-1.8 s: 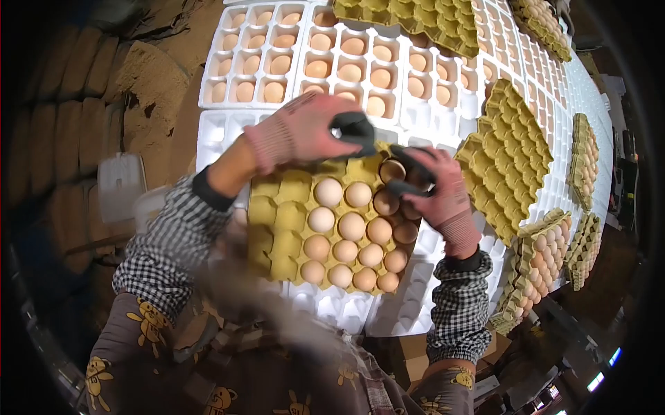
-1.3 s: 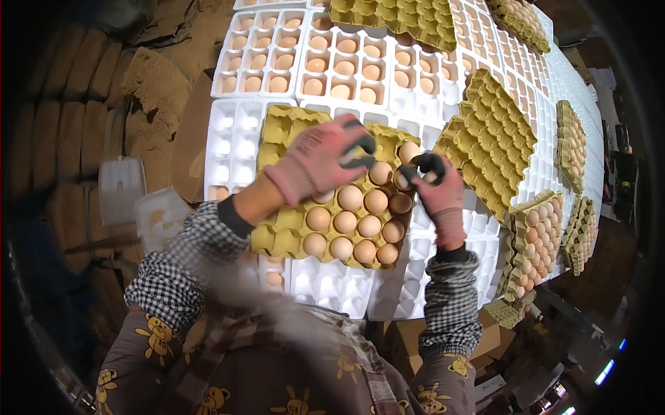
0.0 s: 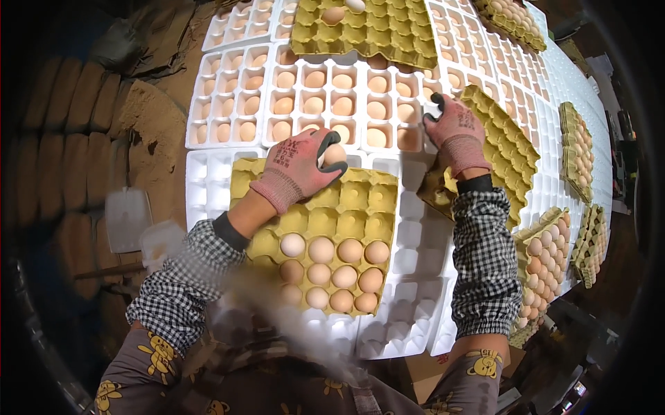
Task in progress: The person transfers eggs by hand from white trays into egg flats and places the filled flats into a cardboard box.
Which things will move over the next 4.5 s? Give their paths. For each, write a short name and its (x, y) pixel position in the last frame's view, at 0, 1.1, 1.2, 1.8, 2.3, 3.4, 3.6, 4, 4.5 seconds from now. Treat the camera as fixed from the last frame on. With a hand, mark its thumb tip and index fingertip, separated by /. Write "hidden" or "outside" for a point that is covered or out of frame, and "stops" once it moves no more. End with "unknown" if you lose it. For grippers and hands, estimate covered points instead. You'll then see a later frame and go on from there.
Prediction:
yellow pulp egg flat: (312, 233) (312, 233) (312, 233) (303, 234) (364, 274) (348, 280) stops
handful of eggs: (332, 156) (204, 166) (220, 161) (205, 172) stops
handful of eggs: (434, 112) (428, 135) (437, 136) hidden hidden hidden hidden hidden hidden
handful of eggs: (306, 247) (306, 247) (306, 247) (306, 247) (306, 247) (363, 268) (212, 194) (208, 210) (207, 207)
handful of eggs: hidden hidden hidden hidden hidden (385, 278) (330, 281) (230, 219) (231, 218)
left hand: (338, 165)/(330, 134) (204, 172)/(194, 147) (214, 176)/(206, 151) (246, 265)/(235, 242) (298, 292)/(285, 264) (354, 286)/(364, 264) (233, 209)/(211, 188) (220, 216)/(198, 187) (201, 227)/(187, 211)
right hand: (427, 121)/(435, 101) (428, 144)/(431, 125) (441, 138)/(441, 122) (390, 243)/(402, 221) (430, 291)/(453, 272) (390, 283)/(393, 260) (334, 287)/(341, 251) (232, 219)/(227, 195) (275, 269)/(273, 232)

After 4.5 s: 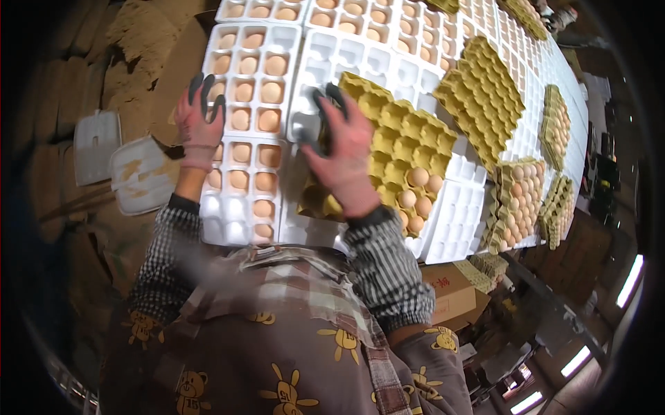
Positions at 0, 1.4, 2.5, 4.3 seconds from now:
yellow pulp egg flat: (384, 156) (384, 156) (384, 156) (522, 125)
yellow pulp egg flat: (481, 100) (481, 100) (481, 100) (446, 99)
handful of eggs: (420, 197) (434, 109) (429, 241) hidden
left hand: (219, 100)/(210, 79) (317, 43)/(306, 25) (410, 217)/(415, 198) (484, 144)/(468, 140)
right hand: (305, 142)/(319, 98) (416, 114)/(426, 95) (417, 246)/(433, 224) (509, 215)/(518, 204)

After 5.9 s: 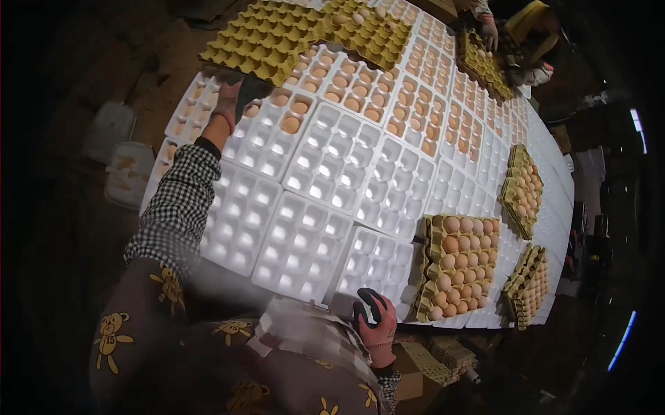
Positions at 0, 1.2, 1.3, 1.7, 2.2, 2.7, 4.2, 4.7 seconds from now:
yellow pulp egg flat: (265, 41) (241, 58) stops
yellow pulp egg flat: (461, 266) (373, 243) (374, 242) stops
yellow pulp egg flat: (426, 268) (364, 253) (365, 253) hidden hidden hidden hidden hidden
handful of eggs: hidden (324, 273) (324, 273) (313, 272) (341, 229) (157, 223) (163, 203) hidden
handful of eggs: hidden (353, 295) (353, 295) (367, 301) (386, 258) (344, 278) (252, 107) hidden
left hand: (242, 76)/(249, 75) (340, 221)/(334, 206) (337, 225)/(335, 209) (306, 284)/(314, 259) (339, 251)/(348, 235) (170, 229)/(155, 212) (163, 206)/(154, 185) (339, 239)/(357, 212)
right hand: (359, 312)/(367, 293) (432, 268)/(426, 262) (431, 271)/(427, 264) (366, 305)/(370, 291) (391, 265)/(391, 250) (346, 281)/(344, 258) (262, 177)/(282, 140) (410, 241)/(416, 231)

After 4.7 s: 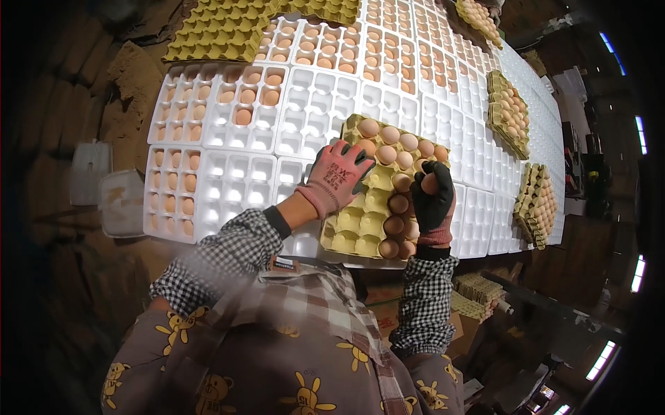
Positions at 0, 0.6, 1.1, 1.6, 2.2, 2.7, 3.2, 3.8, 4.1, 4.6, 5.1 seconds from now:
handful of eggs: (362, 151) (375, 124) (230, 112) (239, 127) hidden hidden hidden hidden hidden hidden hidden
handful of eggs: (429, 184) (398, 145) (287, 120) (285, 139) hidden hidden hidden hidden hidden hidden hidden
handful of eggs: hidden hidden hidden hidden (393, 230) (415, 219) (317, 188) (227, 186) (251, 185) (249, 176) hidden
handful of eggs: hidden hidden hidden hidden (439, 254) (455, 251) (437, 266) (262, 212) (269, 212) (276, 204) hidden
handful of eggs: hidden hidden hidden hidden hidden hidden hidden hidden hidden (413, 174) (409, 153)
handful of eggs: hidden hidden hidden hidden hidden hidden hidden hidden hidden (437, 213) (449, 190)
left hand: (354, 192)/(364, 162) (372, 140)/(379, 125) (229, 127)/(218, 107) (253, 147)/(247, 124) (373, 265)/(387, 238) (396, 223)/(400, 194) (326, 190)/(310, 164) (240, 211)/(227, 187) (254, 206)/(256, 186) (373, 199)/(385, 178) (400, 171)/(402, 144)
right hand: (422, 176)/(425, 166) (404, 160)/(405, 132) (287, 131)/(293, 109) (269, 193)/(269, 161) (437, 255)/(440, 245) (453, 246)/(447, 232) (429, 269)/(437, 245) (256, 231)/(259, 189) (269, 237)/(274, 204) (430, 215)/(440, 200) (441, 186)/(438, 174)

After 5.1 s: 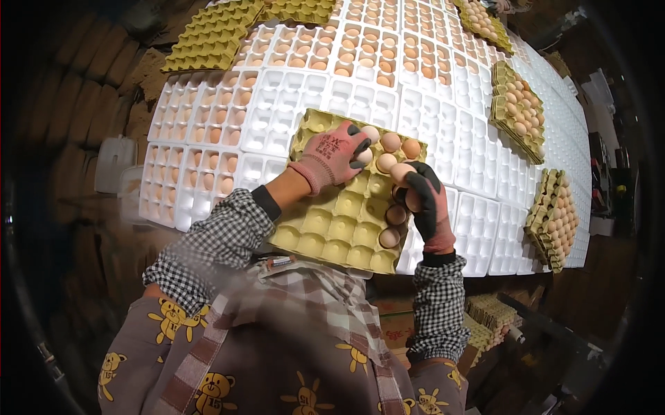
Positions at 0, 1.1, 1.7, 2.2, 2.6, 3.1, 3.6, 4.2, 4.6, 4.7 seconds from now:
handful of eggs: (365, 145) (303, 82) (297, 84) (297, 84) (297, 84) (297, 84) hidden hidden hidden hidden
handful of eggs: (406, 185) (372, 96) (354, 92) (354, 92) (354, 92) (354, 92) hidden hidden hidden hidden
handful of eggs: hidden hidden (399, 149) (396, 130) (406, 151) (383, 163) (369, 203) (201, 200) stops
handful of eggs: hidden hidden (404, 182) (417, 196) (420, 207) (406, 184) (414, 230) (219, 227) (239, 224) (235, 231)
left hand: (360, 166)/(362, 137) (306, 87)/(306, 79) (269, 103)/(266, 84) (409, 135)/(412, 123) (408, 160)/(416, 137) (390, 189)/(396, 171) (371, 239)/(370, 203) (205, 219)/(199, 200) (216, 229)/(207, 205) (216, 227)/(212, 210)
right hand: (403, 182)/(402, 168) (373, 88)/(377, 78) (416, 142)/(430, 126) (408, 192)/(420, 186) (408, 196)/(424, 177) (401, 189)/(412, 170) (404, 249)/(410, 217) (222, 244)/(220, 218) (238, 238)/(237, 213) (236, 244)/(234, 222)

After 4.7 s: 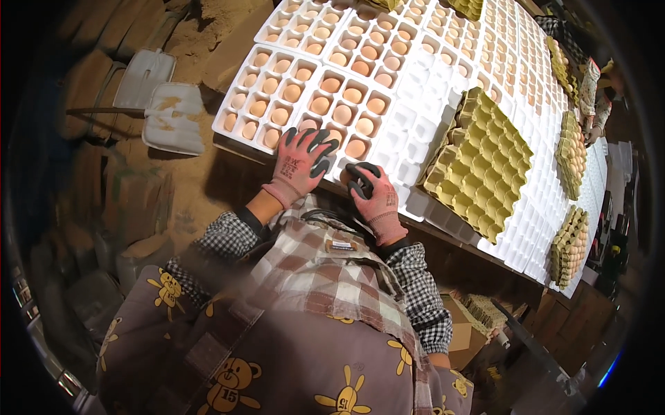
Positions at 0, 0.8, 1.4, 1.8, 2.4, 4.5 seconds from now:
yellow pulp egg flat: (478, 164) (478, 164) (483, 88) outside outside outside
yellow pulp egg flat: hidden hidden (499, 193) (461, 163) (462, 172) (521, 199)
handful of eggs: (350, 176) (339, 168) hidden hidden hidden hidden
left hand: (325, 166)/(327, 145) (313, 168)/(315, 137) (436, 169)/(456, 149) outside outside (484, 191)/(485, 174)
right hand: (350, 191)/(355, 166) (428, 210)/(460, 186) (512, 207)/(538, 187) (485, 193)/(508, 184) (493, 196)/(512, 197) (535, 214)/(542, 207)

